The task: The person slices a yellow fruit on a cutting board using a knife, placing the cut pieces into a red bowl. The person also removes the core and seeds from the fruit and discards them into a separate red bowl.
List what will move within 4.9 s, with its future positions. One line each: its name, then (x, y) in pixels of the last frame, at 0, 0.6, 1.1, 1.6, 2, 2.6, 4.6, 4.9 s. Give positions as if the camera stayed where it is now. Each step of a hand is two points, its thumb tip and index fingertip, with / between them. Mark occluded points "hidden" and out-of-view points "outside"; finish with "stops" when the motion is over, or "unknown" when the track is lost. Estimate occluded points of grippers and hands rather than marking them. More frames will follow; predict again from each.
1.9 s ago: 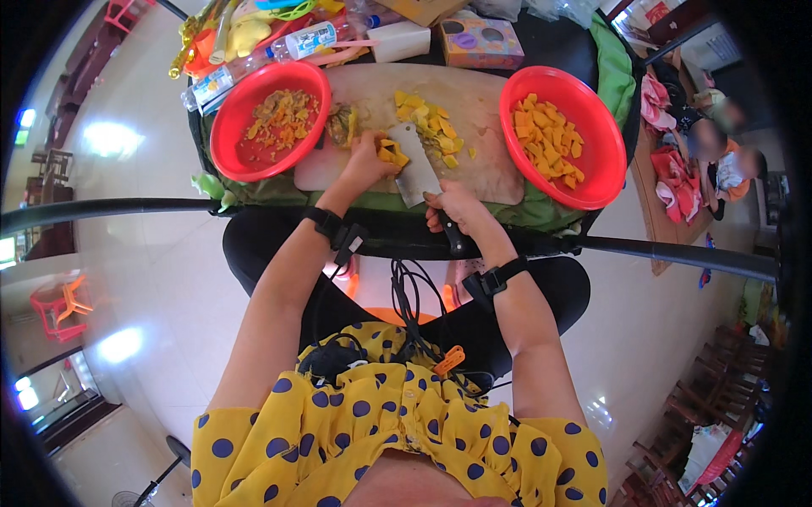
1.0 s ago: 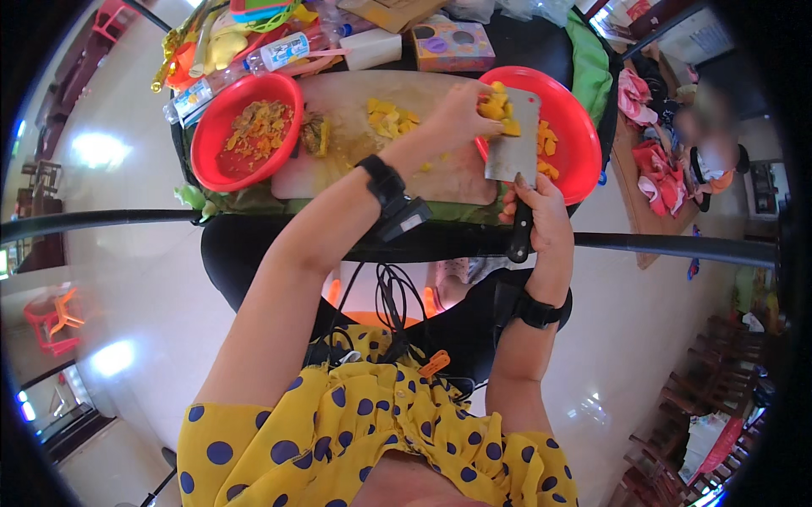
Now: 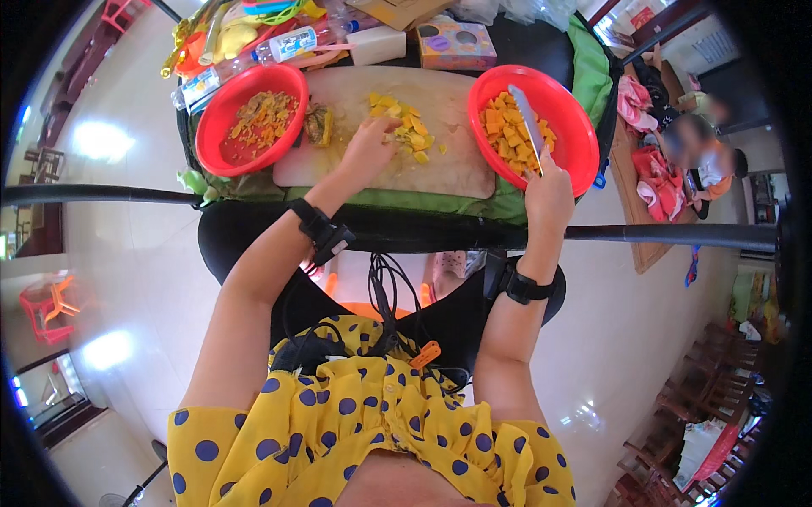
steel cleaver with black handle: (528, 128) (540, 125) (538, 138) (497, 108) (436, 124) (426, 134) (405, 186) (419, 169)
left hand: (393, 148)/(396, 126) (414, 151)/(425, 131) (423, 164)/(433, 146) (329, 152)/(314, 135) (326, 147)/(311, 134) (353, 132)/(355, 124) (327, 151)/(308, 143) (331, 149)/(310, 140)
right hand: (531, 173)/(544, 160) (540, 164)/(550, 159) (537, 172)/(550, 169) (502, 145)/(498, 152) (444, 156)/(445, 164) (440, 170)/(446, 177) (449, 195)/(451, 187) (459, 191)/(463, 183)

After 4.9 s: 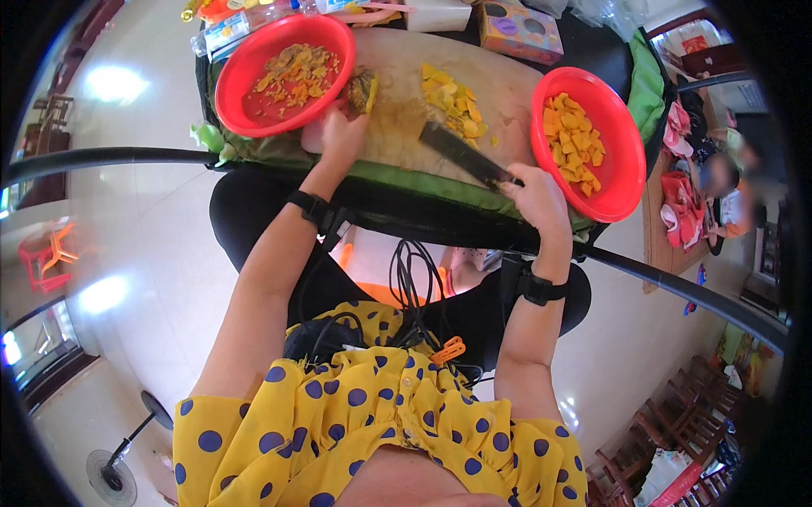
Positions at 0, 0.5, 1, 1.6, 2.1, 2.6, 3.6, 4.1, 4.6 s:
steel cleaver with black handle: (466, 156) (480, 142) (468, 142) stops
left hand: (368, 117)/(346, 103) (398, 164)/(393, 156) (396, 165)/(395, 171) (406, 165)/(405, 168) (406, 169)/(406, 175) (393, 162)/(394, 164) (377, 165)/(386, 161) (397, 171)/(404, 164) (415, 136)/(418, 150)
right hand: (504, 188)/(509, 180) (508, 174)/(514, 171) (499, 174)/(508, 171) (499, 174)/(506, 167) (498, 169)/(504, 166) stops

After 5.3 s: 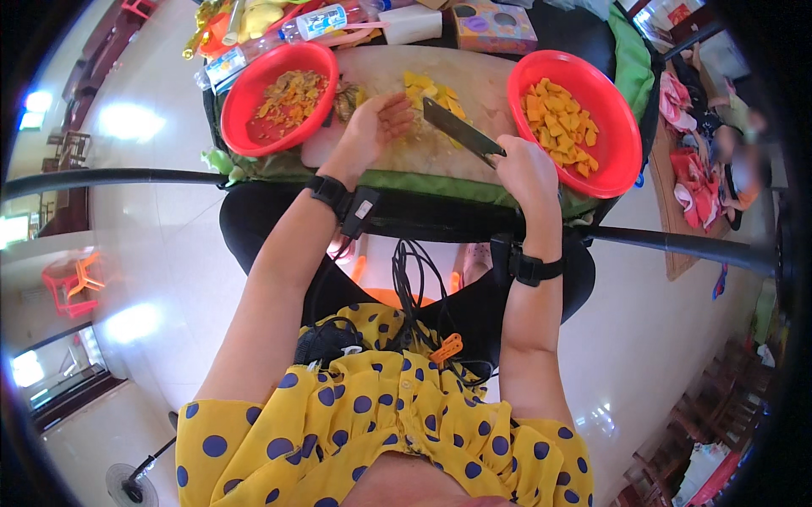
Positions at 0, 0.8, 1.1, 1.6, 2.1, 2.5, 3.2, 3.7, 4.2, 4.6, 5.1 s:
steel cleaver with black handle: (463, 132) (456, 133) (460, 133) (441, 155) (449, 142) (450, 141) (447, 143) (432, 141) (429, 148) (394, 136) (393, 139)
yellow fruit chunk with seedy core: (350, 101) (350, 101) (350, 101) (350, 101) (350, 101) (351, 103) (379, 138) (374, 137) stops
left hand: (382, 87)/(405, 97) (273, 93)/(276, 99) (281, 86)/(283, 92) (295, 94)/(283, 76) (366, 133)/(334, 110) (371, 115)/(329, 107) (377, 135)/(379, 141) (379, 140)/(375, 132) (380, 132)/(370, 128) (382, 135)/(356, 119) (383, 141)/(355, 124)
right hand: (496, 156)/(504, 154) (493, 158)/(500, 152) (492, 159)/(501, 152) (484, 168)/(489, 161) (485, 164)/(491, 160) (485, 168)/(493, 163) (480, 171)/(491, 169) (461, 180)/(471, 180) (446, 193)/(461, 191) (423, 186)/(434, 185) (422, 194)/(427, 188)

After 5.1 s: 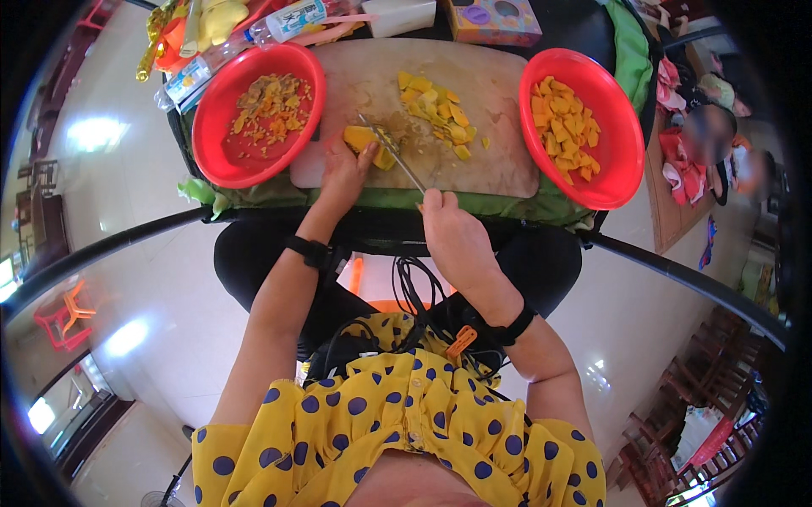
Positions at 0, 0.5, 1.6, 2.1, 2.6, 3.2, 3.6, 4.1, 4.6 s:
steel cleaver with black handle: (396, 157) (392, 147) (405, 135) (428, 137) (425, 151) (429, 143) (413, 130) stops
yellow fruit chunk with seedy core: (369, 144) (368, 144) (375, 146) (379, 141) (395, 156) (400, 155) (401, 154) (392, 145) (394, 141)
left hand: (379, 148)/(343, 128) (390, 161)/(344, 127) (395, 149)/(377, 130) (400, 147)/(381, 124) (402, 170)/(392, 144) (410, 171)/(398, 146) (411, 169)/(398, 145) (400, 151)/(383, 130) (390, 142)/(375, 123)
right hand: (431, 215)/(437, 210) (426, 199)/(428, 194) (435, 185)/(445, 186) (450, 192)/(466, 196) (452, 207)/(466, 209) (462, 189)/(475, 190) (449, 174)/(452, 172) (447, 171)/(457, 174) (445, 164)/(451, 169)

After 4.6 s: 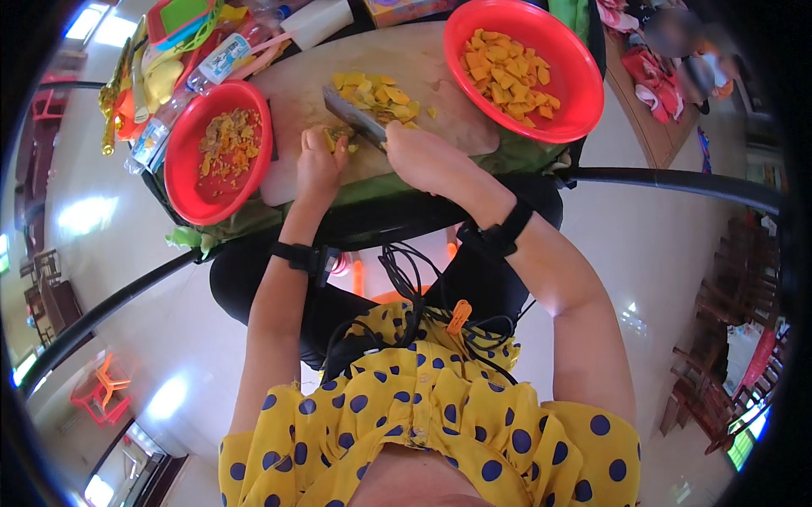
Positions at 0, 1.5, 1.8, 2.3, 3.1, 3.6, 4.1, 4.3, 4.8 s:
steel cleaver with black handle: (357, 119) (336, 157) (357, 143) (353, 142) (337, 127) (352, 128) (349, 124) (334, 118) (332, 111)
yellow fruit chunk with seedy core: (336, 138) (315, 155) (328, 146) (326, 143) (341, 144) (346, 142) (337, 138) (333, 139) (332, 131)
left hand: (343, 141)/(324, 128) (334, 166)/(306, 149) (342, 154)/(311, 148) (341, 150)/(310, 147) (353, 152)/(328, 146) (353, 144)/(329, 141) (347, 138)/(325, 139) (345, 140)/(325, 140) (345, 135)/(321, 133)
right hand: (394, 144)/(402, 148) (384, 199)/(391, 193) (394, 180)/(408, 179) (397, 178)/(413, 178) (380, 148)/(388, 150) (386, 157)/(400, 149) (376, 144)/(401, 146) (362, 140)/(384, 141) (354, 136)/(374, 135)

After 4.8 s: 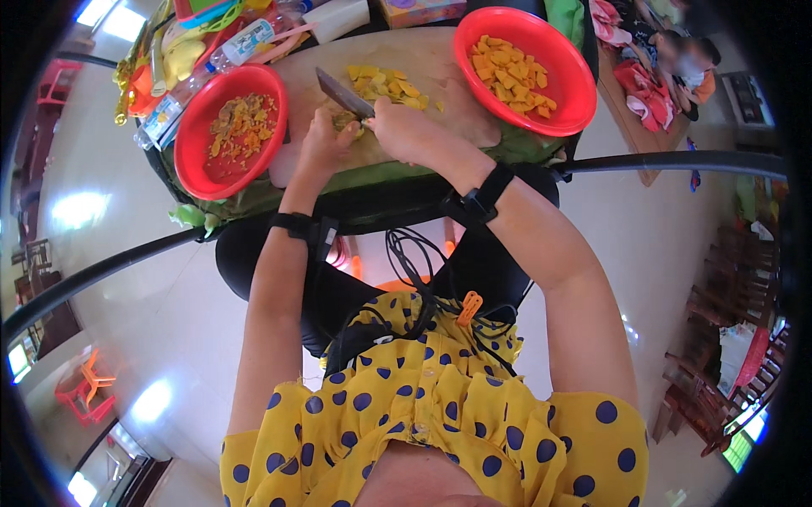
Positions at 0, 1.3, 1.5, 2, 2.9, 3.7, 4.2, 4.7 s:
steel cleaver with black handle: (346, 98) (352, 100) (348, 101) (347, 105) (343, 103) (346, 123) (343, 135) (361, 135)
left hand: (354, 125)/(331, 123) (348, 120)/(331, 119) (339, 120)/(323, 117) (350, 124)/(338, 123) (355, 127)/(336, 131) (346, 135)/(325, 129) (354, 138)/(332, 143) (330, 115)/(324, 118)
right hand: (366, 121)/(384, 123) (374, 120)/(390, 129) (372, 124)/(388, 132) (374, 140)/(388, 138) (371, 132)/(390, 126) (384, 158)/(401, 153) (379, 169)/(393, 167) (391, 166)/(409, 157)

